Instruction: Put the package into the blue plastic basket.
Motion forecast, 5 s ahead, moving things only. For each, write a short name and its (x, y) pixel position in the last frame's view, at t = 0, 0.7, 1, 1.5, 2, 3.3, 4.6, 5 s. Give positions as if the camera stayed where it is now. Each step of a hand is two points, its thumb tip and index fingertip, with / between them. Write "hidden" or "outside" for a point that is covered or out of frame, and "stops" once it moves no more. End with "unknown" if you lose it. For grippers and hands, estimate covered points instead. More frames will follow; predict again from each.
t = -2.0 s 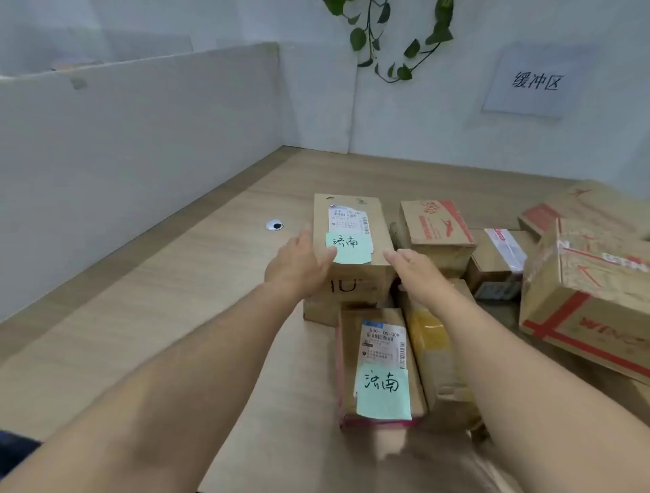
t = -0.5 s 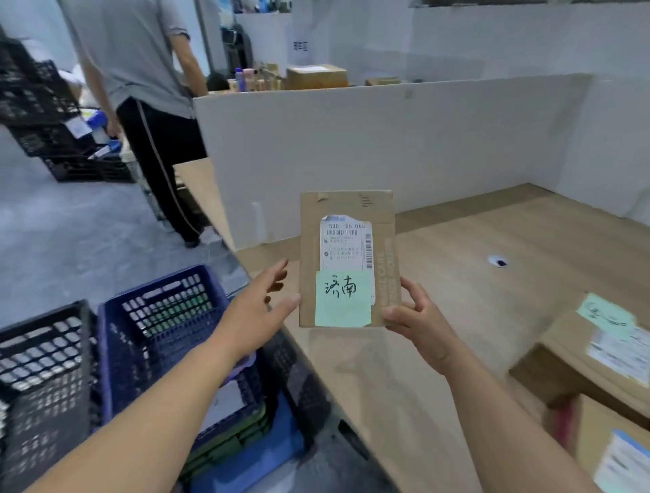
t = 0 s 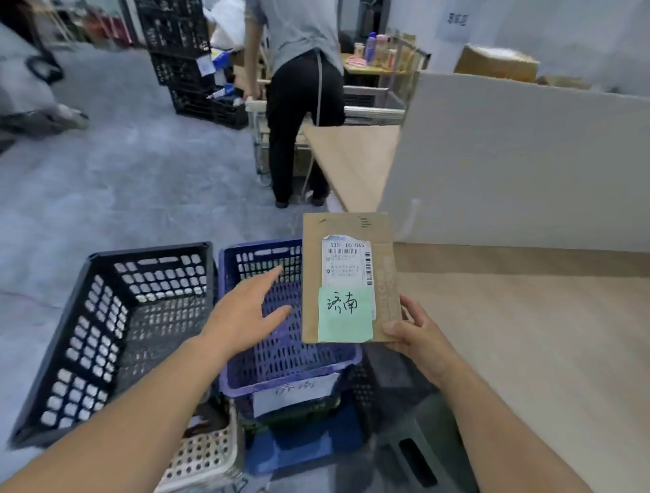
small cardboard box with green note below its label: (349, 278) (275, 278) (268, 292) (255, 301) stops
left hand: (291, 304)/(281, 259) (235, 290)/(227, 265) (235, 285)/(225, 264) (228, 289)/(221, 280) (231, 281)/(224, 261) outside outside outside
right hand: (382, 334)/(382, 296) (296, 301)/(299, 286) (286, 311)/(290, 299) (265, 309)/(269, 305) (280, 294)/(289, 283) outside outside outside

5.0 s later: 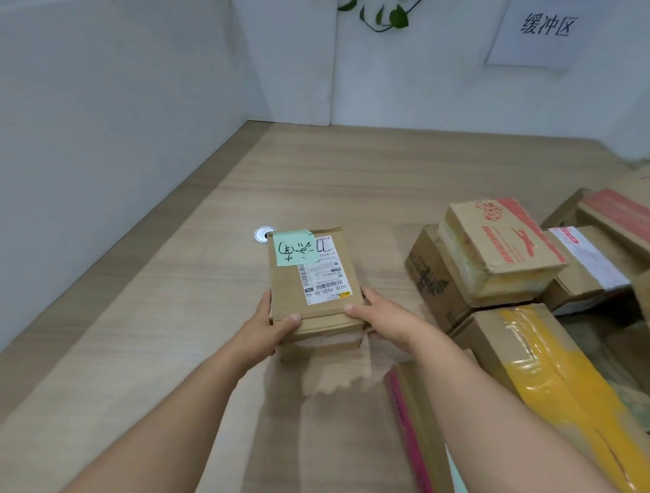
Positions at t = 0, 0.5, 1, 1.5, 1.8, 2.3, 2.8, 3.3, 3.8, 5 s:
cardboard box with upside-down green corner note: (314, 285) (297, 295) (309, 457) hidden hidden hidden hidden outside outside hidden
left hand: (299, 314)/(283, 284) (279, 352)/(256, 293) outside/(201, 399) outside unknown
right hand: (343, 306)/(343, 294) (343, 338)/(339, 294) (377, 465)/(341, 344) outside outside unknown

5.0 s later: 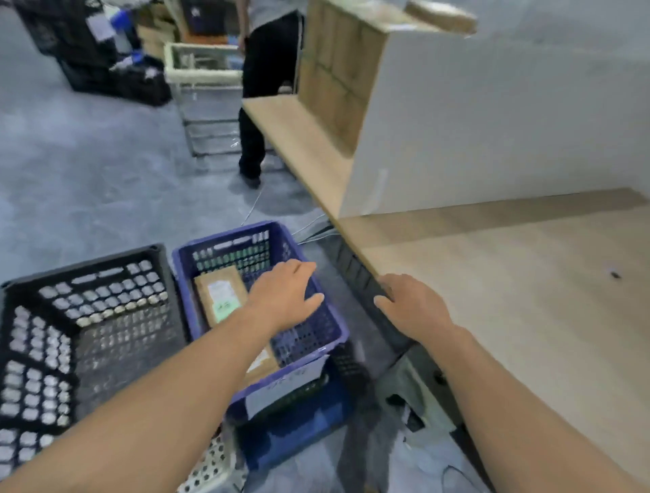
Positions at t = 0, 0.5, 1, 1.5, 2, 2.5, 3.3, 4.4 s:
left hand: (324, 289)/(316, 258) (578, 330)/(562, 294) outside outside outside outside outside outside
right hand: (377, 293)/(378, 276) outside outside outside outside outside unknown

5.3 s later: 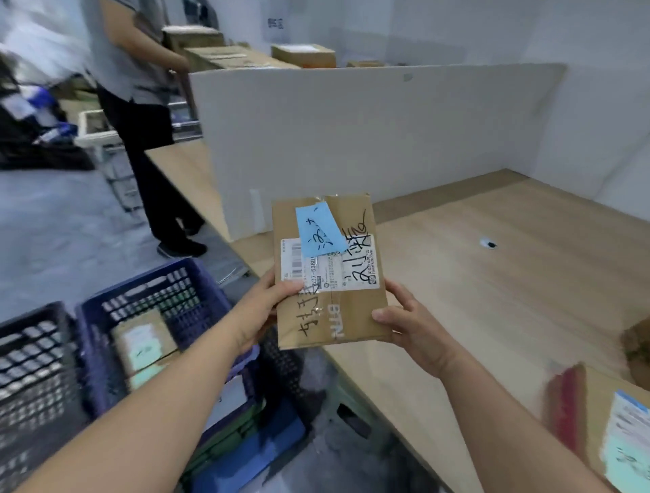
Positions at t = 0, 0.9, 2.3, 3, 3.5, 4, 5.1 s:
red-printed Winona box with blue note: (329, 271) (170, 295) (191, 320) stops
left hand: (308, 287)/(304, 270) (108, 339)/(85, 311) (185, 348)/(175, 332) (148, 326)/(133, 309) (221, 283)/(203, 259) (419, 329)/(396, 285) outside
right hand: (374, 319)/(368, 280) (186, 305)/(192, 288) (211, 326)/(206, 316) (193, 311)/(197, 287) (261, 284)/(267, 260) (457, 360)/(470, 331) outside

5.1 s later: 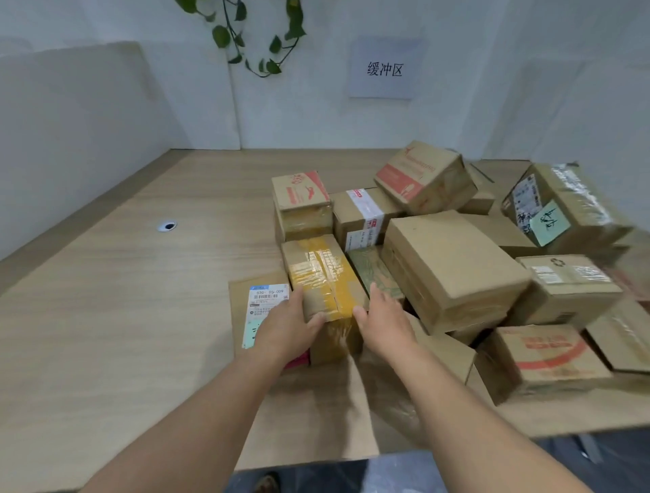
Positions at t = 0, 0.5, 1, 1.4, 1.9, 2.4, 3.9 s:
cardboard box with yellow tape: (324, 290) (299, 275) (250, 292) (228, 286) (88, 325) outside outside
left hand: (325, 309)/(305, 284) (282, 299)/(262, 259) (237, 296)/(241, 303) (191, 340)/(210, 312) (53, 421)/(73, 357) outside outside
right hand: (357, 303)/(369, 287) (341, 261)/(326, 252) (292, 279)/(285, 263) (275, 325)/(275, 287) (188, 364)/(175, 304) outside outside

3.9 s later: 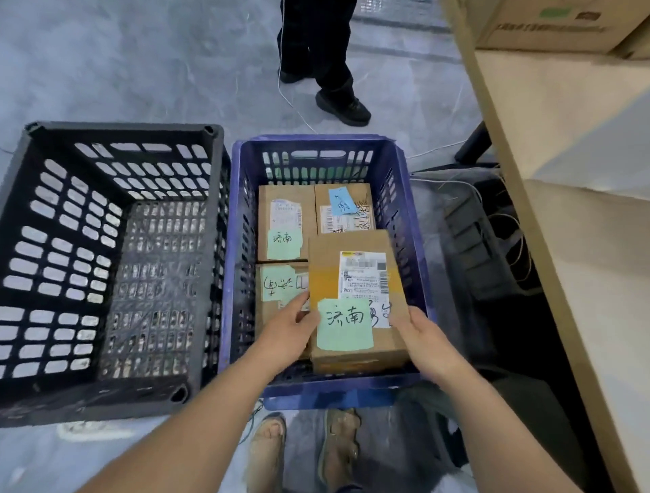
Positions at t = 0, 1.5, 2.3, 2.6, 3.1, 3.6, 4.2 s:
cardboard box with yellow tape: (357, 300) (381, 335) (381, 335) hidden hidden hidden hidden
left hand: (316, 307)/(312, 285) (425, 300)/(429, 225) unknown
right hand: (389, 308)/(384, 307) (517, 345)/(547, 296) unknown

